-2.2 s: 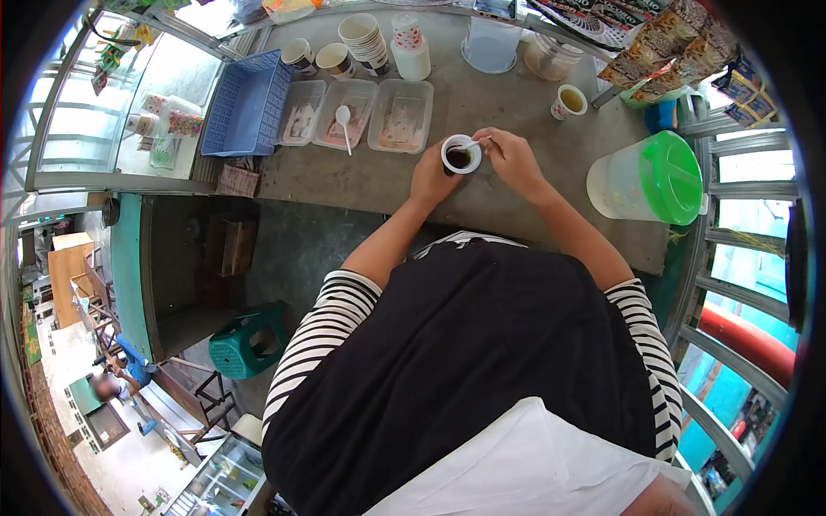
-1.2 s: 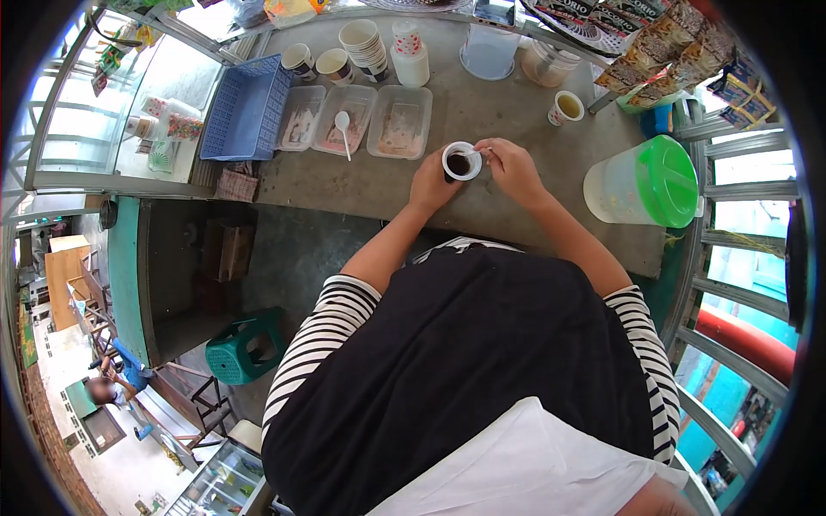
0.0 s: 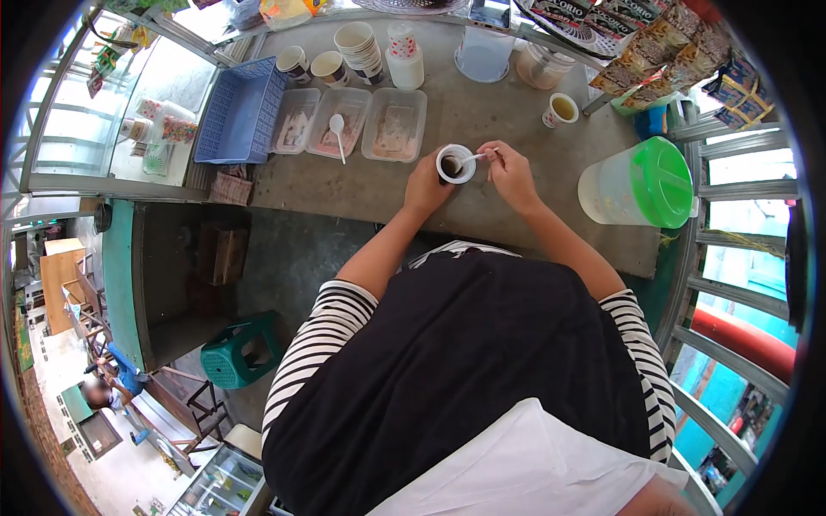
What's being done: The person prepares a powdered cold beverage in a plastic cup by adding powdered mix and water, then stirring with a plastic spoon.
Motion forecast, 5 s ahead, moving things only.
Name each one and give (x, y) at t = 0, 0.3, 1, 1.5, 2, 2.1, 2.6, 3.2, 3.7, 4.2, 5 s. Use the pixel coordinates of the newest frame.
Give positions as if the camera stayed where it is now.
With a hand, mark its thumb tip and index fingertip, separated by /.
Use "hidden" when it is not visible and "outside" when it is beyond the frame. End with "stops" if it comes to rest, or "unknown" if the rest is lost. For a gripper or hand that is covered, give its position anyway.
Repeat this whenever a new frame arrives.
white plastic spoon: (471, 159) (462, 169) (464, 157) (460, 157) (466, 168) (466, 167) (459, 166) (467, 167) (463, 166) (460, 167) (501, 197)
left hand: (456, 176)/(447, 148) (457, 176)/(447, 150) (456, 180)/(446, 147) (457, 178)/(447, 148) (456, 179)/(447, 148) (458, 181)/(449, 149) (457, 179)/(446, 149) (459, 179)/(448, 149) (460, 181)/(449, 148) (465, 182)/(453, 151) (477, 180)/(466, 146)
right hand: (485, 151)/(481, 151) (482, 170)/(474, 167) (488, 158)/(479, 155) (487, 157)/(476, 151) (482, 167)/(476, 163) (483, 168)/(476, 164) (482, 174)/(471, 169) (487, 165)/(479, 161) (485, 164)/(477, 162) (477, 174)/(470, 167) (692, 212)/(680, 196)

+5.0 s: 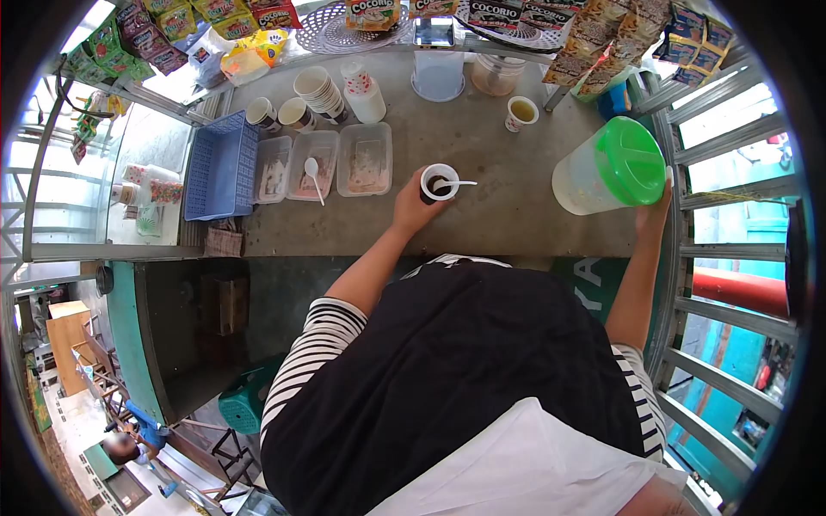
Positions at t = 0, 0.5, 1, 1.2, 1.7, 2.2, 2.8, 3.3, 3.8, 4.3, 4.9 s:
white-rimmed plastic cup of dark drink: (439, 183) (443, 185) (452, 193) (460, 196) stops
clear pitcher with green lid: (610, 168) (603, 165) (542, 173) (534, 174) (524, 178) stops
left hand: (450, 198)/(433, 168) (451, 203)/(438, 172) (454, 209)/(447, 177) (460, 212)/(454, 181) (464, 219)/(461, 184) (463, 221)/(462, 186) (462, 219)/(460, 183) stops
right hand: (669, 182)/(654, 168) (655, 155)/(638, 140) (584, 147)/(574, 130) (574, 145)/(563, 129) (550, 151)/(542, 134) (543, 151)/(537, 134) (536, 157)/(531, 139) (545, 152)/(539, 135) stops

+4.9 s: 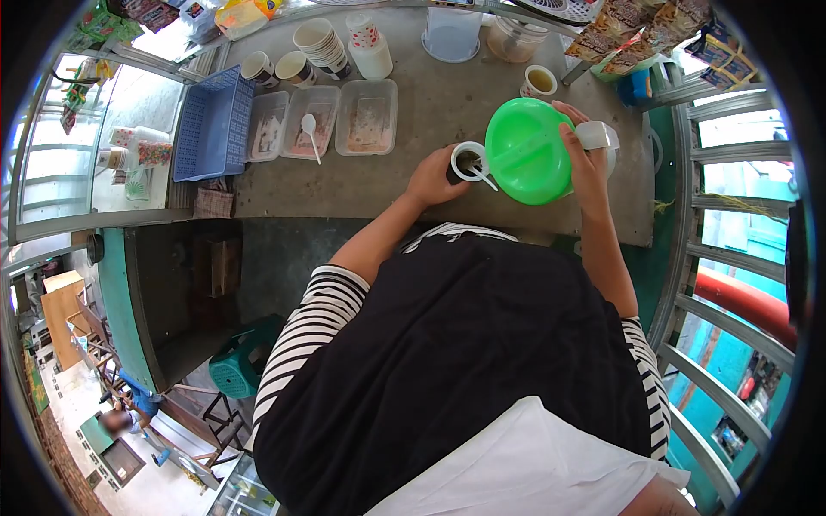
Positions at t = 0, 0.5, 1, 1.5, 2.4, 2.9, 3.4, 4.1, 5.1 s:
white-rimmed plastic cup of dark drink: (469, 163) (472, 159) (465, 153) (458, 151) (449, 159) (451, 159) (448, 161) (452, 156) (447, 145)
white plastic spoon: (484, 178) (484, 178) (484, 178) (484, 178) (435, 165) (441, 169) (417, 173) (434, 165) (418, 135)
clear pitcher with green lid: (541, 150) (577, 137) (620, 150) stops
left hand: (468, 182)/(466, 146) (469, 176)/(463, 142) (470, 172)/(457, 134) (465, 169)/(453, 134) (453, 174)/(452, 142) (454, 177)/(452, 144) (453, 177)/(450, 144) (455, 173)/(452, 142) (451, 163)/(442, 134)
right hand: (562, 124)/(557, 106) (628, 120)/(615, 104) (680, 158)/(666, 145) (533, 181)/(541, 176) (464, 155)/(464, 153) (479, 165)/(475, 160) (471, 152)/(466, 148) (475, 156)/(470, 151) (471, 151)/(464, 143)

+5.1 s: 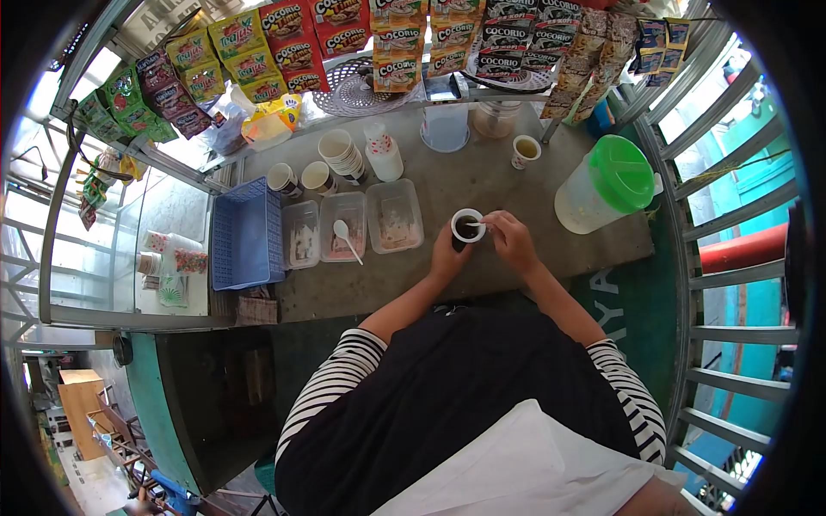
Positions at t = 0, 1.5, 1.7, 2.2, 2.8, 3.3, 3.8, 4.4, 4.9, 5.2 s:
right hand: (492, 227)/(484, 222) (488, 217)/(481, 216) (491, 215)/(483, 213) (487, 217)/(479, 216) (485, 215)/(478, 214) stops

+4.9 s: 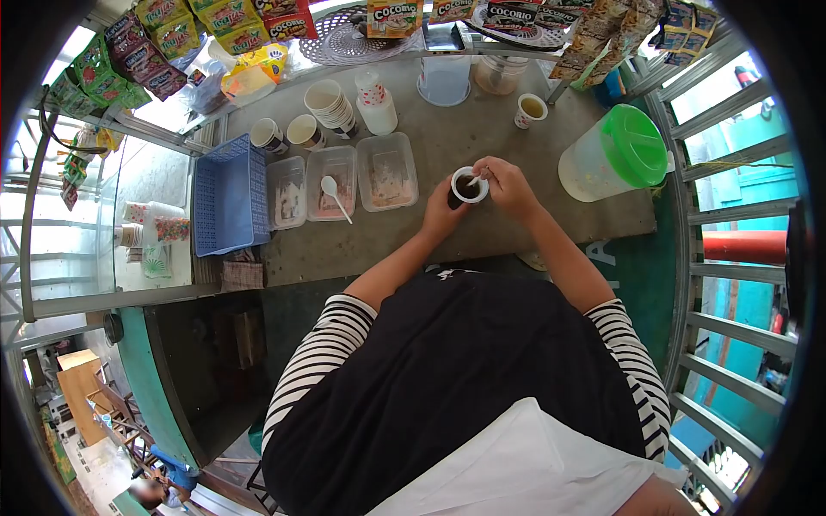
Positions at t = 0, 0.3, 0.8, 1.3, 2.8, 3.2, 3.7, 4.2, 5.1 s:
white plastic spoon: (475, 181) (475, 178) (471, 178) (481, 177) (468, 184) (463, 187) (477, 192) (498, 190) (515, 192)

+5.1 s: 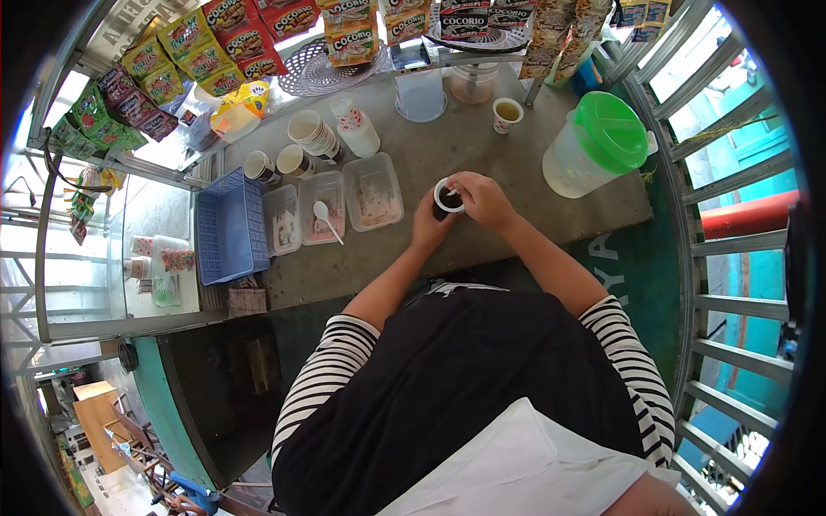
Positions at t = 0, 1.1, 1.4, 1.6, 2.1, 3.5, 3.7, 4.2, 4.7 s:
white-rimmed plastic cup of dark drink: (448, 197) (449, 198) (448, 197) (449, 198) (450, 197) (448, 203) (448, 207) (444, 215) (441, 216)
white plastic spoon: (453, 192) (426, 209) (421, 215) (443, 205) (474, 238) stops
clear pitcher with green lid: (596, 144) (596, 144) (596, 144) (596, 144) (596, 144) (520, 156) (508, 164) (500, 174) (495, 178)
left hand: (457, 211)/(443, 184) (457, 215)/(437, 183) (456, 218)/(437, 188) (457, 216)/(440, 189) (454, 214)/(435, 189) (461, 216)/(440, 193) (460, 217)/(442, 195) (457, 228)/(440, 203) (454, 227)/(435, 203)
right hand: (461, 185)/(452, 183) (457, 182)/(449, 176) (455, 193)/(451, 193) (463, 189)/(458, 187) (630, 169)/(632, 161) (547, 119)/(530, 109) (525, 128)/(511, 119) (498, 142)/(486, 130) (483, 152)/(476, 128)

